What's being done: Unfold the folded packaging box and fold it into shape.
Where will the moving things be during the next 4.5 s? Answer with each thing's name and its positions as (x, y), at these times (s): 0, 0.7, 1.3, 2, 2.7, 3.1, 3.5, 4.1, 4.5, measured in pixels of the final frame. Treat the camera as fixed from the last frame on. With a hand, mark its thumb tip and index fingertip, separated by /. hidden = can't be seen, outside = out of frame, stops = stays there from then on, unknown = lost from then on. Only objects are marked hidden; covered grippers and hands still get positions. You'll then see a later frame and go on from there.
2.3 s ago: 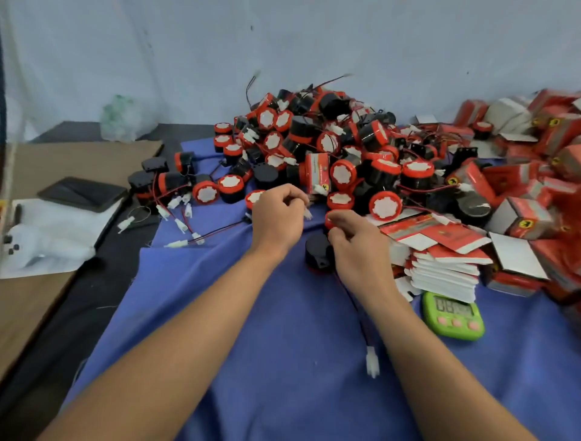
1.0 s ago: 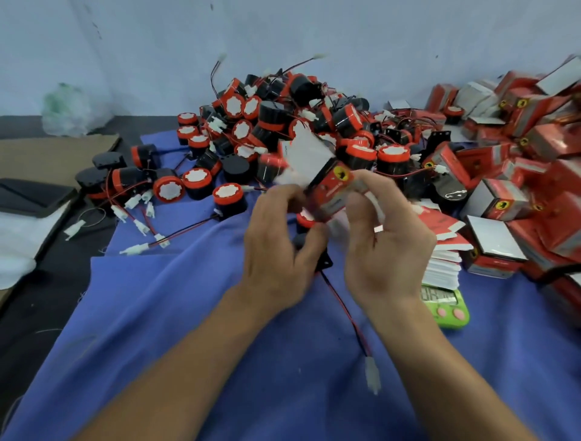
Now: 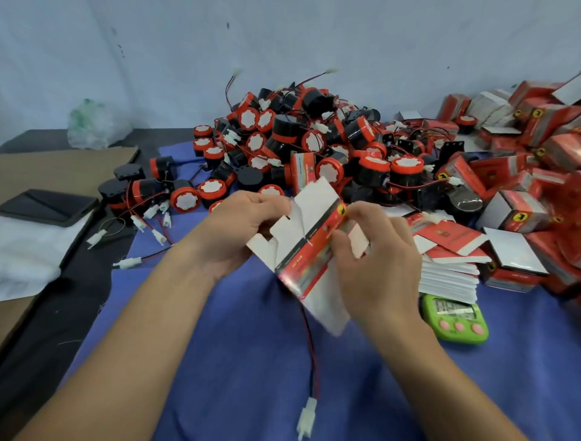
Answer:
red and white packaging box: (310, 250) (330, 199) (353, 255) (334, 250) (342, 250) (344, 255) (350, 260) (349, 255) (338, 238)
left hand: (289, 208)/(302, 221) (291, 196)/(272, 141) (348, 221)/(332, 180) (299, 241)/(299, 185) (315, 218)/(331, 212) (320, 231)/(330, 207) (326, 239)/(349, 230) (329, 235)/(339, 219) (313, 189)/(326, 191)
right hand: (339, 229)/(347, 207) (343, 215)/(365, 215) (380, 203)/(380, 214) (355, 218)/(339, 211) (353, 236)/(343, 214) (355, 236)/(339, 220) (359, 235)/(343, 231) (363, 218)/(344, 232) (353, 219)/(344, 205)

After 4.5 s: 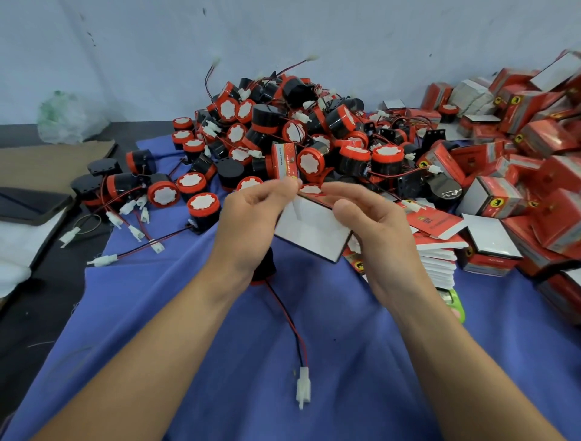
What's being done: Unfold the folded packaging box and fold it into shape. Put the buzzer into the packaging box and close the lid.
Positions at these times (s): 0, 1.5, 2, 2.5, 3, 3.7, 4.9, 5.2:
red and white packaging box: (313, 227) (306, 251) (296, 242) (300, 240) (298, 241) (296, 239) (305, 247) (306, 249)
red and black wired buzzer: (264, 267) (288, 245) (286, 243) (287, 245) (283, 246) (283, 242) (289, 250) (292, 252)
left hand: (289, 179)/(303, 181) (288, 276)/(307, 223) (300, 249)/(303, 220) (302, 256)/(302, 228) (303, 255)/(304, 225) (306, 253)/(305, 219) (304, 257)/(310, 228) (290, 237)/(307, 214)
right hand: (330, 209)/(321, 194) (315, 225)/(324, 249) (314, 233)/(305, 242) (356, 227)/(333, 192) (318, 255)/(317, 260) (322, 255)/(301, 259) (319, 244)/(312, 229) (318, 242)/(316, 224)

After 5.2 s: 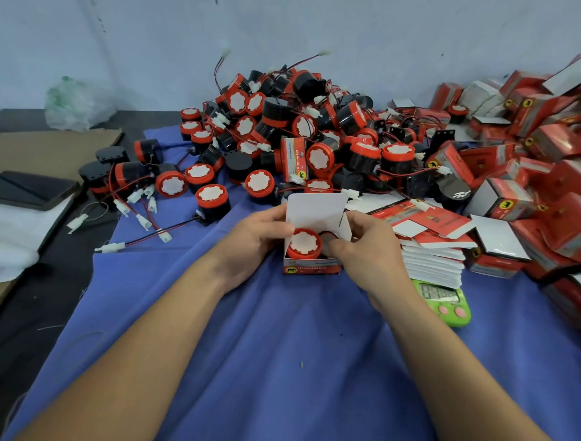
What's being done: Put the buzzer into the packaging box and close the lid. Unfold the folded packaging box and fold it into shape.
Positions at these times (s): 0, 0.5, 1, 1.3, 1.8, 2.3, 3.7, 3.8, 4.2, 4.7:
red and white packaging box: (315, 244) (310, 244) (310, 254) (310, 255) (309, 260) (308, 261) (498, 113) outside hidden hidden
left hand: (299, 231)/(316, 209) (306, 243)/(311, 218) (300, 248)/(317, 233) (301, 267)/(315, 240) (304, 258)/(312, 235) (304, 260)/(311, 234) (332, 222)/(345, 204) (338, 237)/(352, 221) (337, 253)/(355, 241) (333, 246)/(348, 234)
right hand: (325, 237)/(324, 219) (325, 233)/(315, 225) (335, 242)/(312, 232) (319, 264)/(307, 230) (318, 245)/(304, 234) (320, 240)/(310, 232) (538, 146)/(480, 157) (559, 137)/(494, 152) (370, 233)/(381, 232) (402, 220)/(394, 223)

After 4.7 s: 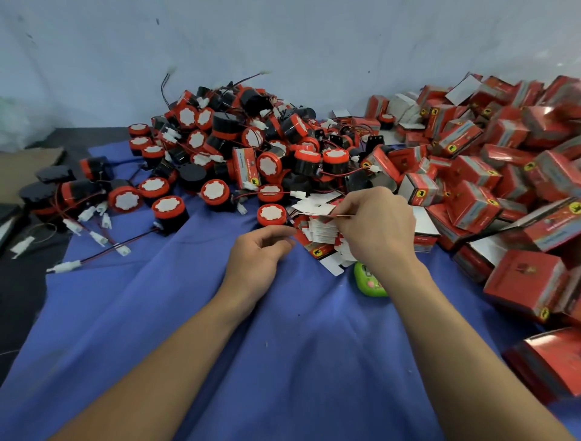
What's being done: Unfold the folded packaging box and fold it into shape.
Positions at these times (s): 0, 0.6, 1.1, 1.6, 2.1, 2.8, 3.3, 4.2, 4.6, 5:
red and white packaging box: (325, 207) (266, 230) (282, 202) (278, 204) (271, 213) (283, 229) (280, 236) (290, 236) (288, 245) (290, 253)
left hand: (286, 241)/(297, 229) (242, 191)/(256, 197) (264, 197)/(283, 179) (253, 204)/(273, 194) (253, 208)/(263, 198) (277, 214)/(275, 199) (268, 228)/(273, 210) (258, 210)/(282, 205) (269, 229)/(279, 212) (277, 235)/(287, 227)
right hand: (341, 212)/(334, 215) (293, 214)/(290, 201) (256, 242)/(279, 187) (262, 251)/(268, 200) (257, 250)/(279, 228) (296, 216)/(311, 213) (307, 199)/(282, 206) (300, 224)/(286, 214) (295, 227)/(287, 211) (292, 238)/(292, 227)

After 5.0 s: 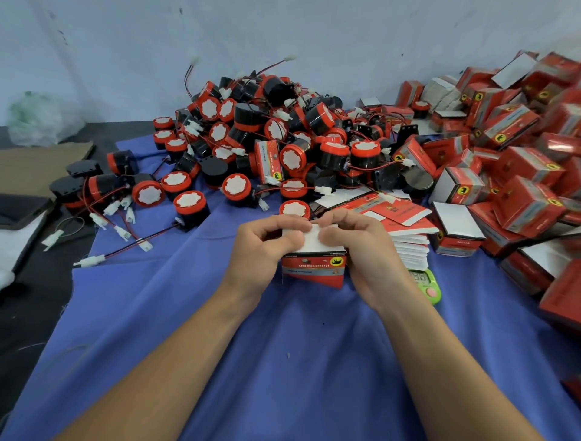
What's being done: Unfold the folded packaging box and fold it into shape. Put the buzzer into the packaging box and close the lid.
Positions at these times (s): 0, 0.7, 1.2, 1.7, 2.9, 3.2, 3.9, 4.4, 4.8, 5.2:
red and white packaging box: (314, 255) (315, 254) (307, 236) (291, 203) (231, 199) (246, 207) (276, 226) (300, 246) (297, 231) (292, 234)
red and black wired buzzer: (295, 210) (295, 210) (295, 210) hidden (253, 251) (236, 293) (301, 196) (297, 227) (284, 239) (281, 240)
left hand: (301, 235)/(312, 227) (298, 230)/(309, 213) (286, 205)/(297, 190) (275, 224)/(281, 207) (231, 240)/(232, 198) (236, 241)/(243, 203) (262, 251)/(276, 206) (277, 272)/(297, 225) (280, 272)/(298, 235) (293, 246)/(292, 220)
right hand: (316, 239)/(316, 227) (333, 209)/(306, 221) (326, 211)/(309, 198) (305, 238)/(309, 174) (254, 273)/(252, 211) (254, 297)/(253, 284) (327, 213)/(320, 210) (330, 223)/(327, 230) (318, 249)/(315, 256) (326, 230)/(322, 202)

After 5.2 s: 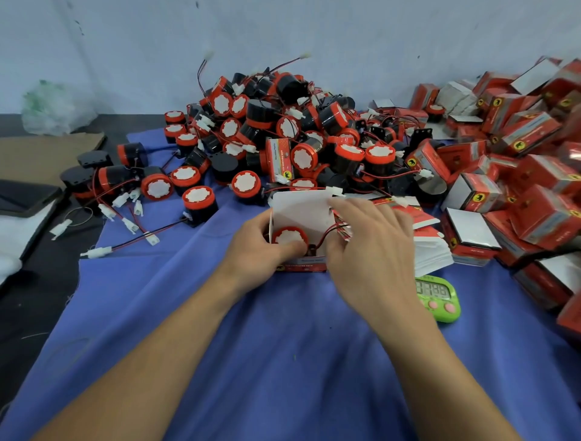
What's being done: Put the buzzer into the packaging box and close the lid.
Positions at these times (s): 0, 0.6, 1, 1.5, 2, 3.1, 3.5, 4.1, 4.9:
red and white packaging box: (300, 235) (295, 236) (293, 233) (295, 235) (300, 236) (300, 246) (301, 246) (306, 246) (301, 248)
red and black wired buzzer: (290, 240) (287, 237) (286, 237) (289, 236) (291, 239) (289, 250) (292, 250) (298, 251) (298, 250)
left hand: (302, 246)/(301, 220) (302, 244)/(297, 212) (298, 230)/(294, 211) (308, 233)/(292, 219) (306, 238)/(300, 218) (288, 239)/(308, 217) (286, 238)/(296, 215) (296, 246)/(299, 208) (290, 239)/(299, 224)
right hand: (336, 232)/(333, 203) (314, 234)/(315, 247) (333, 249)/(318, 258) (320, 230)/(317, 228) (322, 237)/(314, 233) (313, 241)/(306, 220) (319, 233)/(309, 222) (333, 222)/(325, 225) (324, 245)/(310, 219)

